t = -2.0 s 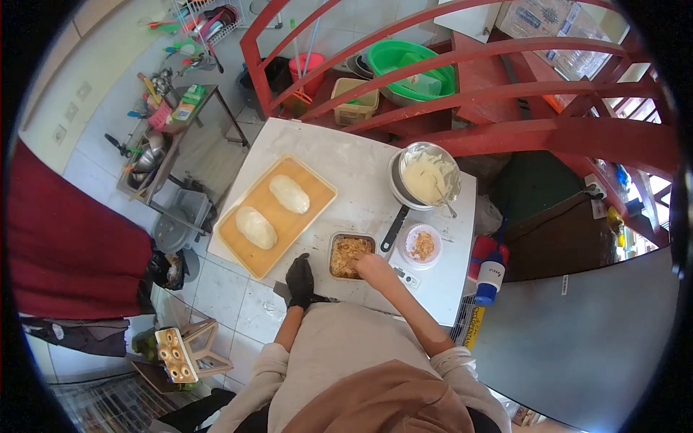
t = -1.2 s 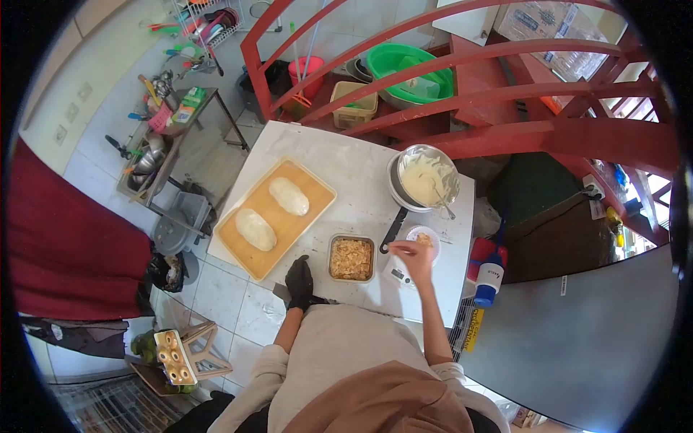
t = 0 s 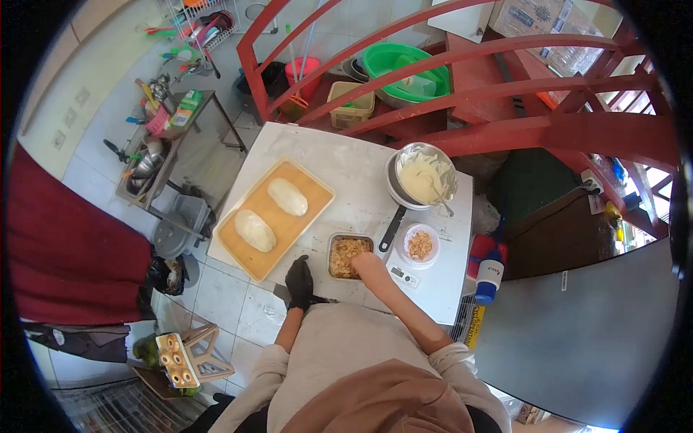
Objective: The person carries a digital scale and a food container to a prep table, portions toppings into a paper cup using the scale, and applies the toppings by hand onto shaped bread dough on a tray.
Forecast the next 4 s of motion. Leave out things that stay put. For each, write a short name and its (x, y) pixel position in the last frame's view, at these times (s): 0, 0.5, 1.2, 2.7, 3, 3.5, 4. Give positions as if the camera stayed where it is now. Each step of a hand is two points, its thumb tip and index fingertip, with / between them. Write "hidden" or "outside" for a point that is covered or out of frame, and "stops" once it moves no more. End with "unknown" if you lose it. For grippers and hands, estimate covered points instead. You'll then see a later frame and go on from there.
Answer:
white paper cup of sliced almonds: (420, 245) (420, 245) (420, 245) (420, 245) (422, 244) (418, 243) (431, 255)
right hand: (361, 264)/(358, 265) (363, 263)/(362, 263) (429, 244)/(428, 238) (433, 249)/(433, 245) (435, 246)/(435, 243) (434, 249)/(433, 243) (453, 262)/(453, 253)

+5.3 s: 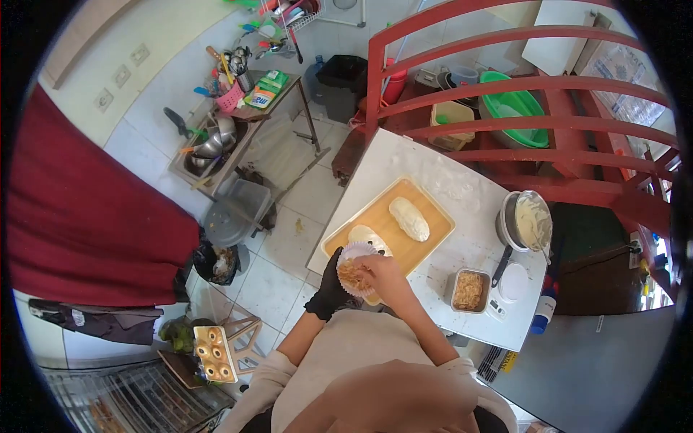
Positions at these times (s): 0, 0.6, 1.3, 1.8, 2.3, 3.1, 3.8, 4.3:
white paper cup of sliced almonds: (356, 270) (335, 260) (318, 262) (319, 261) (316, 259) (316, 254) (315, 256) (323, 256)
left hand: (342, 250)/(363, 248) (323, 251)/(334, 239) (295, 253)/(312, 240) (298, 252)/(315, 241) (294, 249)/(312, 237) (294, 242)/(311, 231) (293, 245)/(312, 233) (325, 253)/(327, 239)
right hand: (359, 271)/(357, 260) (375, 242)/(375, 234) (360, 229)/(361, 226) (373, 240)/(375, 238) (362, 232)/(364, 232) (365, 224)/(367, 227) (353, 228)/(357, 229) (325, 267)/(318, 257)

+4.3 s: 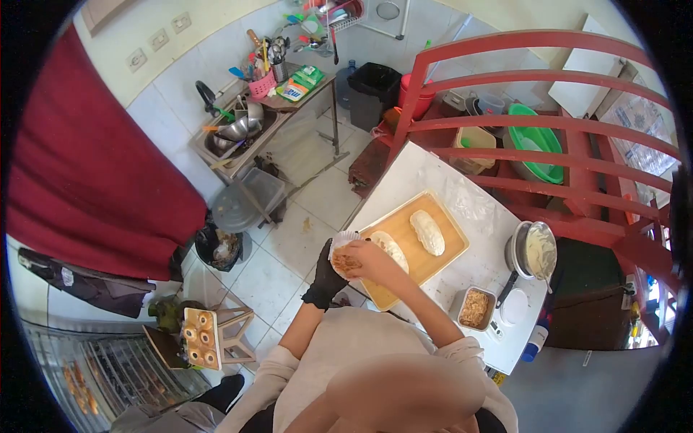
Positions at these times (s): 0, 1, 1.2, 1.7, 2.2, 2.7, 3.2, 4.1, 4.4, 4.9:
white paper cup of sliced almonds: (344, 255) (348, 255) (344, 256) (346, 255) (348, 255) (353, 259) (362, 260) (349, 258) stops
left hand: (348, 253)/(351, 239) (330, 241)/(347, 235) (329, 244)/(345, 237) unknown
right hand: (348, 265)/(342, 255) (394, 240)/(393, 236) (395, 240)/(393, 237) (397, 247)/(395, 244) (386, 237)/(384, 233) (356, 262)/(356, 255) (364, 257)/(362, 249) (393, 256)/(392, 252) (399, 261)/(398, 257) (399, 259)/(400, 258)

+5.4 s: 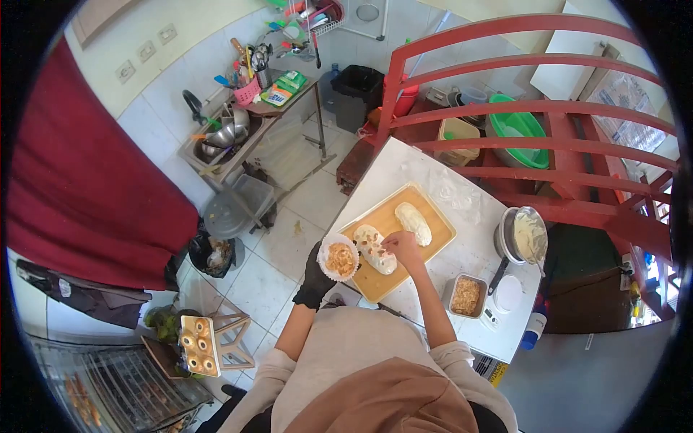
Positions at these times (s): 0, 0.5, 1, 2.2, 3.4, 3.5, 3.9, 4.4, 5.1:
white paper cup of sliced almonds: (339, 258) (340, 257) (340, 256) (343, 253) (343, 253) (344, 253) (354, 256) stops
left hand: (322, 244)/(336, 237) (325, 245)/(339, 237) (326, 244)/(338, 237) (343, 248)/(343, 235) (333, 242)/(341, 235) (335, 244)/(342, 236) (349, 243)/(360, 238) (351, 245)/(360, 241) (344, 243)/(356, 239)
right hand: (386, 244)/(384, 241) (394, 255)/(392, 253) (393, 252)/(393, 249) (370, 243)/(375, 239) (389, 266)/(390, 262) (389, 265)/(391, 262) (364, 262)/(365, 256) (378, 254)/(377, 250) (389, 251)/(392, 247)

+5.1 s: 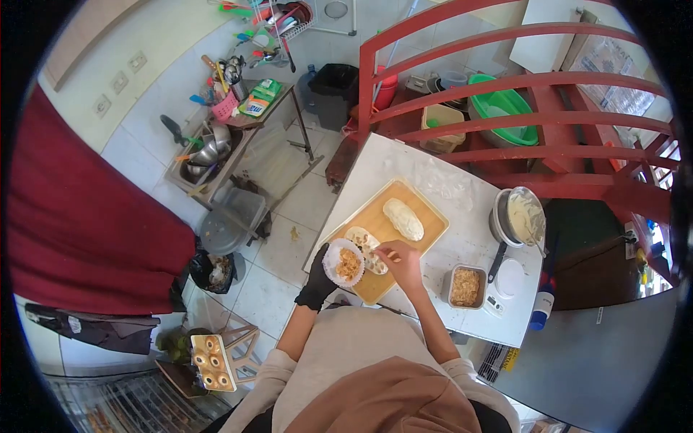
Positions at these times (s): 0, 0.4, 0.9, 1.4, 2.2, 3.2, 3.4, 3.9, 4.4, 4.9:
left hand: (332, 249)/(344, 243) (352, 263)/(353, 251) (329, 245)/(347, 242) (344, 259)/(345, 244) (344, 249)/(352, 245) (330, 242)/(346, 240) (327, 241)/(343, 239) (329, 246)/(340, 241) (325, 243)/(341, 240) (331, 248)/(341, 242)
right hand: (378, 252)/(382, 248) (352, 274)/(348, 267) (385, 251)/(385, 248) (390, 258)/(392, 256) (355, 271)/(351, 261) (383, 246)/(383, 243) (383, 248)/(383, 245) (385, 246)/(385, 242) (377, 238)/(376, 235) (387, 243)/(379, 237)

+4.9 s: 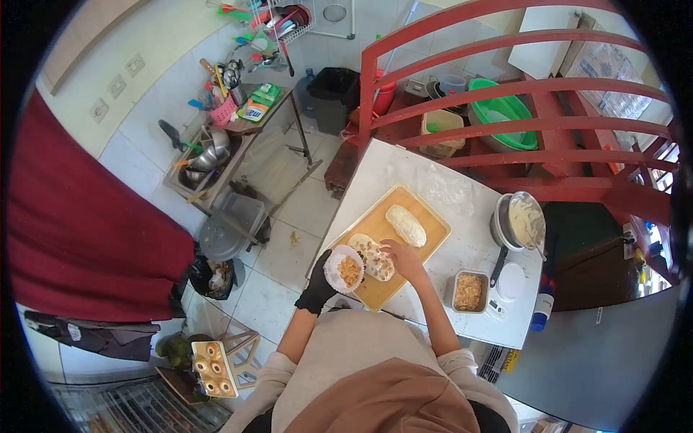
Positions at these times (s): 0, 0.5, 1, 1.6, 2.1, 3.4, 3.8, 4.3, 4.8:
white paper cup of sliced almonds: (344, 268) (346, 272) (342, 269) (340, 268) (340, 269) (332, 266) stops
left hand: (336, 256)/(345, 250) (337, 253)/(352, 254) (338, 260)/(345, 251) (334, 256)/(340, 250) (329, 255)/(339, 249) (328, 256)/(331, 248) (321, 256)/(327, 250) (313, 254)/(326, 247) (337, 264)/(336, 252)
right hand: (391, 250)/(383, 244) (352, 281)/(348, 272) (361, 240)/(360, 235) (364, 233)/(363, 231) (360, 230)/(360, 227) (354, 239)/(351, 235) (357, 241)/(355, 239) (353, 231)/(352, 229) (341, 274)/(341, 270)

